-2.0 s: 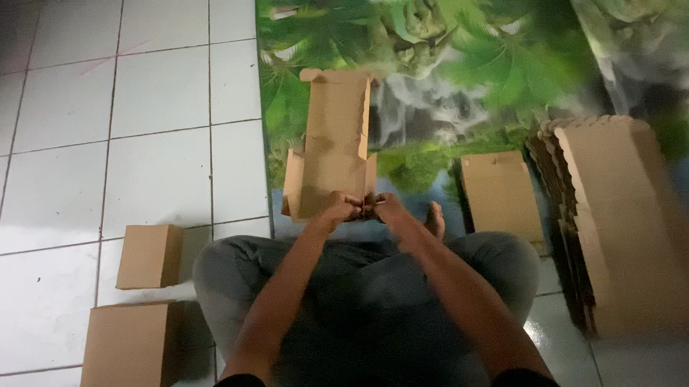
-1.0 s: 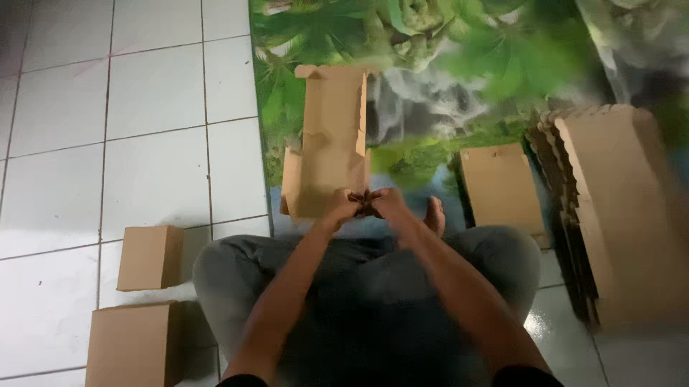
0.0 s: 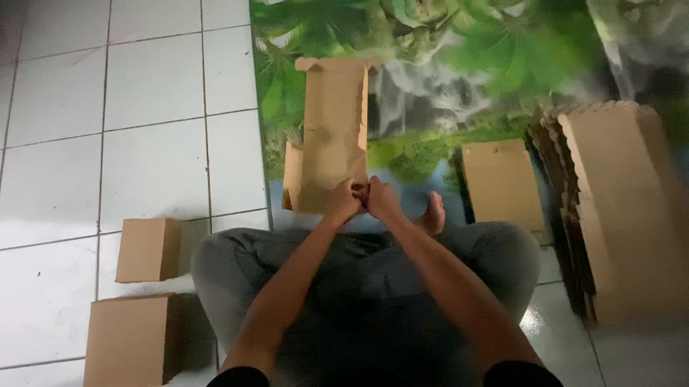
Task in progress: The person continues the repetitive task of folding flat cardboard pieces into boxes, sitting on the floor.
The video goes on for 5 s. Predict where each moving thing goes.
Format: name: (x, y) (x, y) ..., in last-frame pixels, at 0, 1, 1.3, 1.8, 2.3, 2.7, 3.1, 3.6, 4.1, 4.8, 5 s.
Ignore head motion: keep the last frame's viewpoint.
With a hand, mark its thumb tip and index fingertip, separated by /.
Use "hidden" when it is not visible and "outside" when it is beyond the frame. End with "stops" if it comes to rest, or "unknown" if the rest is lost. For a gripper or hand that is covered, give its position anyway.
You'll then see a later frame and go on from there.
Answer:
scalloped cardboard box with lid: (332, 137) (345, 127) (346, 124) (344, 126) (345, 128) (345, 127) (342, 130) (339, 137) (337, 159) (329, 162) (330, 161)
small metal stapler: (350, 191) (313, 194) (314, 194) (314, 194) (317, 191) (320, 190) (322, 191) (300, 163) (301, 168) (368, 167) (371, 167)
left hand: (360, 199)/(363, 187) (315, 199)/(314, 189) (323, 195)/(323, 186) (329, 196)/(322, 189) (330, 188)/(320, 186) (339, 191)/(326, 188) (336, 195)/(325, 193) (320, 167)/(300, 158) (318, 175)/(301, 154) (347, 176)/(345, 177) (363, 166)/(361, 164)
right hand: (372, 191)/(372, 189) (333, 198)/(332, 186) (337, 189)/(336, 184) (339, 194)/(335, 187) (338, 198)/(334, 189) (342, 194)/(342, 181) (335, 197)/(332, 191) (377, 164)/(392, 148) (361, 175)/(366, 149) (354, 171)/(359, 160) (358, 166)/(358, 158)

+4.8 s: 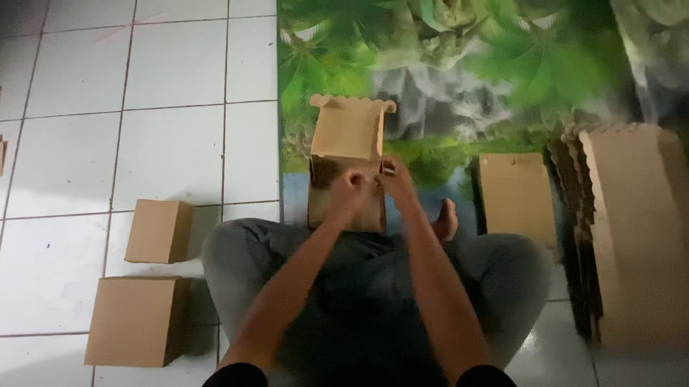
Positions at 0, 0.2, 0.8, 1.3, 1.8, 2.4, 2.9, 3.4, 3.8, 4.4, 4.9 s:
small metal stapler: (386, 170) (389, 170) (389, 166) (390, 168) (390, 169) (392, 169) (391, 171) (390, 172) (390, 172) (387, 173) (357, 171)
left hand: (365, 177)/(362, 178) (382, 169)/(379, 166) (377, 166)/(374, 171) (371, 168)/(370, 177) (377, 167)/(375, 169) (380, 171)/(376, 172) (382, 171)/(378, 172) (381, 167)/(376, 170) (382, 168)/(379, 169) (381, 172)/(379, 169) (379, 175)/(380, 173)
right hand: (372, 173)/(377, 162) (377, 168)/(377, 159) (387, 170)/(391, 165) (379, 166)/(391, 164) (377, 169)/(395, 168) (380, 172)/(389, 174) (380, 170)/(387, 177) (385, 175)/(394, 173) (384, 172)/(391, 173) (385, 172)/(385, 173) (383, 175)/(387, 178)

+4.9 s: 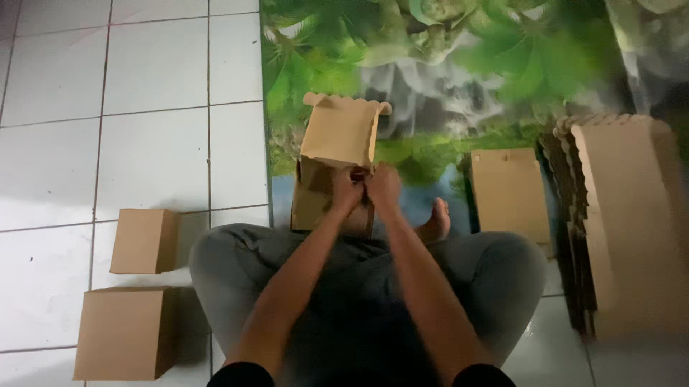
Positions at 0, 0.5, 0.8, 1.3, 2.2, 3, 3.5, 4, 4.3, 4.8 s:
scalloped cardboard box with lid: (337, 162) (373, 154) (379, 154) (377, 158) (371, 161) (374, 159) (374, 159) (371, 159) (371, 160) (337, 138)
small metal stapler: (345, 172) (311, 172) (333, 176) (328, 175) (323, 171) (328, 166) (331, 170) (335, 171) (344, 176) (358, 185)
left hand: (366, 175)/(368, 173) (321, 174)/(319, 168) (345, 180)/(339, 173) (339, 180)/(337, 169) (337, 171)/(333, 167) (342, 165)/(340, 163) (343, 169)/(339, 166) (341, 173)/(336, 179) (342, 171)/(340, 173) (333, 153)/(327, 149)
right hand: (371, 175)/(375, 178) (393, 146)/(399, 135) (344, 168)/(349, 164) (348, 167)/(351, 169) (347, 171)/(347, 168) (347, 172)/(348, 172) (361, 176)/(362, 175) (375, 160)/(378, 167) (405, 156)/(414, 148) (357, 172)/(360, 163)

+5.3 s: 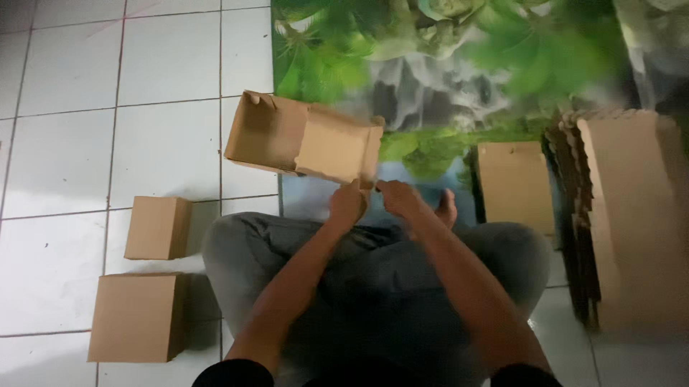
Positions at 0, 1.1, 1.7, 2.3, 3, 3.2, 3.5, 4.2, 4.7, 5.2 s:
scalloped cardboard box with lid: (304, 138) (301, 137) (305, 134) (304, 136) (307, 134) (311, 132) (313, 131) stops
small metal stapler: (376, 187) (336, 192) (339, 190) (340, 191) (342, 186) (345, 187) (345, 186) (346, 187) (347, 186) (353, 185)
left hand: (361, 187)/(358, 182) (342, 189)/(333, 188) (337, 182)/(338, 188) (351, 184)/(341, 186) (354, 184)/(342, 183) (359, 184)/(345, 182) (355, 185)/(349, 182) (354, 184)/(349, 183) (357, 181)/(339, 180) (354, 186)/(344, 169)
right hand: (382, 198)/(379, 193) (358, 180)/(357, 170) (361, 179)/(363, 166) (359, 179)/(359, 171) (359, 178)/(356, 166) (362, 179)/(357, 168) (363, 178)/(359, 173) (356, 180)/(354, 174) (359, 180)/(357, 178) (364, 177)/(360, 177)

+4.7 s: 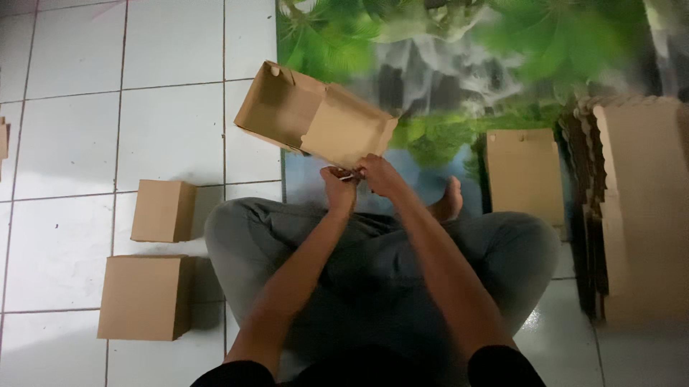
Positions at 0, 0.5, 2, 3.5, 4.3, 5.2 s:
small metal stapler: (347, 176) (352, 176) (388, 160) (365, 177) (365, 167) (357, 171)
left hand: (357, 172)/(338, 170) (352, 177)/(343, 158) (370, 171)/(373, 169) (355, 188)/(352, 171) (342, 171)/(341, 178) (346, 173)/(346, 167)
right hand: (360, 170)/(357, 168) (364, 167)/(360, 167) (384, 162)/(388, 157) (361, 171)/(360, 171) (359, 170)/(358, 165) (349, 170)/(353, 170)

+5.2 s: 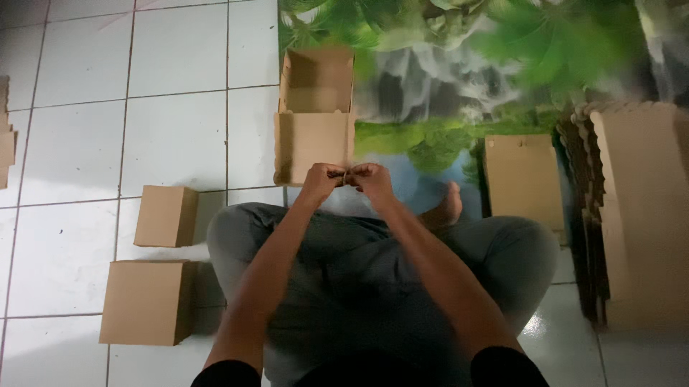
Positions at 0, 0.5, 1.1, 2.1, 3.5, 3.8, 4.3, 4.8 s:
right hand: (348, 173)/(353, 173) (353, 178)/(349, 173) (350, 176)/(350, 175) (350, 174)/(346, 174) (345, 175)/(343, 173) (347, 175)/(344, 172) (347, 172)/(347, 170) (362, 159)/(353, 158)

